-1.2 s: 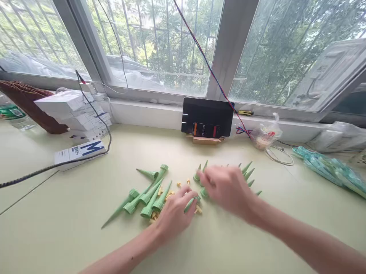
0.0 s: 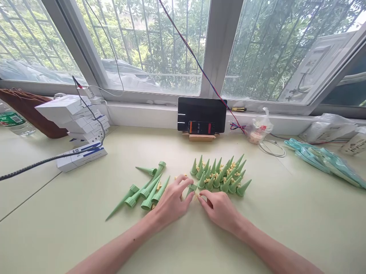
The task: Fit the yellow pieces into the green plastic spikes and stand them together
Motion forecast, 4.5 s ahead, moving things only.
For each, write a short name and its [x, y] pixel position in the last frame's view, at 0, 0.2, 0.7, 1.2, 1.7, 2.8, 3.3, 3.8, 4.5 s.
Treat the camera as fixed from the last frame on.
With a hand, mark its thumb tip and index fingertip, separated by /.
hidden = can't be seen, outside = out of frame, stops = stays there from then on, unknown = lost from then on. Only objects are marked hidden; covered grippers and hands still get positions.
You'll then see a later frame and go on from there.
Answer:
green plastic spike: [190, 190] [192, 189] [196, 202] [195, 198] [197, 198] [198, 201] [198, 199] [196, 198] [194, 200]
small yellow valve piece: [197, 195] [199, 194] [202, 195] [202, 193] [204, 194] [204, 193] [205, 195] [203, 188] [201, 193]
left hand: [192, 192]/[194, 187] [193, 191]/[196, 186] [198, 189]/[197, 184] [198, 189]/[200, 183] [199, 192]/[201, 184] [201, 192]/[202, 185] [201, 197]/[203, 187] [197, 187]/[199, 182] [199, 189]/[198, 186]
right hand: [201, 198]/[199, 201] [200, 196]/[199, 200] [206, 193]/[206, 201] [206, 191]/[204, 199] [207, 190]/[210, 203] [205, 190]/[208, 203] [205, 188]/[212, 206] [203, 192]/[201, 192] [203, 194]/[207, 205]

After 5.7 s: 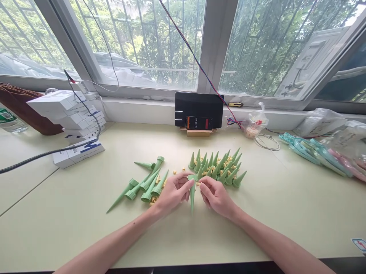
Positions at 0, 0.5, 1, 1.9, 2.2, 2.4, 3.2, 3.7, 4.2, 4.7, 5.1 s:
small yellow valve piece: [198, 184] [198, 188] [200, 190] [204, 190] [201, 186] [198, 183] [199, 189] [201, 187] [201, 185] [200, 183] [198, 186]
left hand: [196, 180]/[196, 178] [196, 181]/[197, 185] [197, 186]/[198, 185] [197, 196]/[203, 188] [198, 189]/[199, 182] [194, 181]/[195, 181] [197, 182]/[196, 179] [197, 185]/[199, 176] [198, 185]/[198, 177] [196, 180]/[196, 179] [197, 181]/[196, 177]
right hand: [200, 184]/[198, 190] [200, 188]/[198, 197] [202, 186]/[206, 199] [202, 181]/[210, 199] [202, 182]/[205, 194] [200, 184]/[198, 188] [201, 187]/[201, 198] [202, 182]/[205, 196] [203, 178]/[204, 195] [200, 185]/[199, 192] [200, 187]/[206, 199]

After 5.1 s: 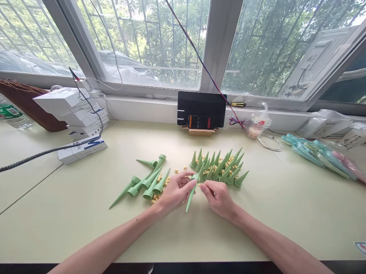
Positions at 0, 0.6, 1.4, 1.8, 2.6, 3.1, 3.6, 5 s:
green plastic spike: [192, 191] [195, 193] [198, 187] [193, 188] [195, 188] [198, 181] [194, 188] [195, 182]
left hand: [199, 179]/[197, 176] [198, 186]/[200, 180] [198, 189]/[200, 182] [197, 177]/[196, 174] [196, 183]/[197, 179] [195, 187]/[201, 183] [196, 181]/[199, 177] [199, 185]/[200, 173]
right hand: [202, 186]/[207, 198] [205, 182]/[208, 198] [203, 180]/[208, 196] [202, 183]/[198, 184] [202, 181]/[203, 193] [202, 181]/[208, 193] [202, 180]/[207, 194] [199, 185]/[205, 197]

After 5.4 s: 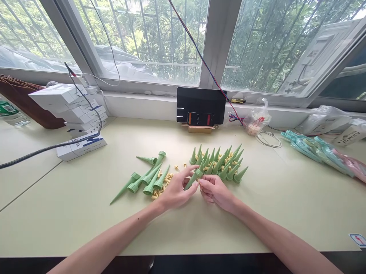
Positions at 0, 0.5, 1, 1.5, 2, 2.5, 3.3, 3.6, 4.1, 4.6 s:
left hand: [197, 182]/[200, 167] [198, 184]/[200, 167] [198, 186]/[201, 170] [194, 190]/[199, 173] [195, 189]/[198, 170] [197, 188]/[199, 171] [195, 184]/[199, 168] stops
right hand: [198, 180]/[207, 190] [198, 180]/[208, 188] [198, 183]/[207, 191] [197, 185]/[205, 193] [198, 183]/[204, 194] [200, 182]/[204, 194] [199, 182]/[207, 192] [199, 184]/[209, 193] [198, 184]/[206, 192] [198, 182]/[198, 188]

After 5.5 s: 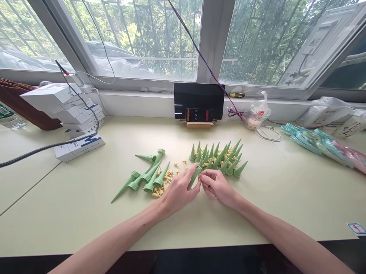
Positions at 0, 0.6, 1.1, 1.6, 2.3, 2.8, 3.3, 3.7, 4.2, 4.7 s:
green plastic spike: [194, 176] [194, 177] [192, 183] [195, 180] [196, 180] [196, 182] [196, 181] stops
left hand: [198, 182]/[199, 164] [197, 184]/[199, 166] [197, 173]/[199, 168] [196, 172]/[196, 167] [196, 170]/[195, 169] [197, 173]/[196, 173] [198, 175]/[197, 171] [197, 171]/[195, 170] [196, 171]/[194, 172] [197, 171]/[194, 176]
right hand: [200, 175]/[205, 185] [199, 179]/[203, 188] [200, 180]/[200, 188] [200, 174]/[199, 180] [201, 172]/[204, 182] [201, 172]/[205, 184] [201, 170]/[207, 183] [202, 172]/[204, 183] [200, 180]/[199, 182] [201, 180]/[202, 187]

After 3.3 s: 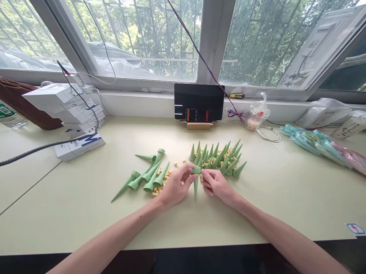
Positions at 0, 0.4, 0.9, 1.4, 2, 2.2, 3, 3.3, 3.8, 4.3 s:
left hand: [197, 175]/[197, 171] [196, 171]/[194, 170] [196, 170]/[194, 172] [197, 171]/[194, 176] [199, 175]/[197, 173] [200, 176]/[197, 174] [198, 183]/[202, 180] [199, 184]/[203, 186] [199, 175]/[198, 173] [197, 170]/[197, 173]
right hand: [201, 169]/[207, 183] [201, 171]/[204, 183] [199, 179]/[199, 182] [201, 180]/[202, 187] [205, 177]/[206, 188] [205, 175]/[205, 187] [201, 172]/[209, 188] [200, 175]/[211, 189] [203, 171]/[206, 186] [203, 177]/[208, 186]

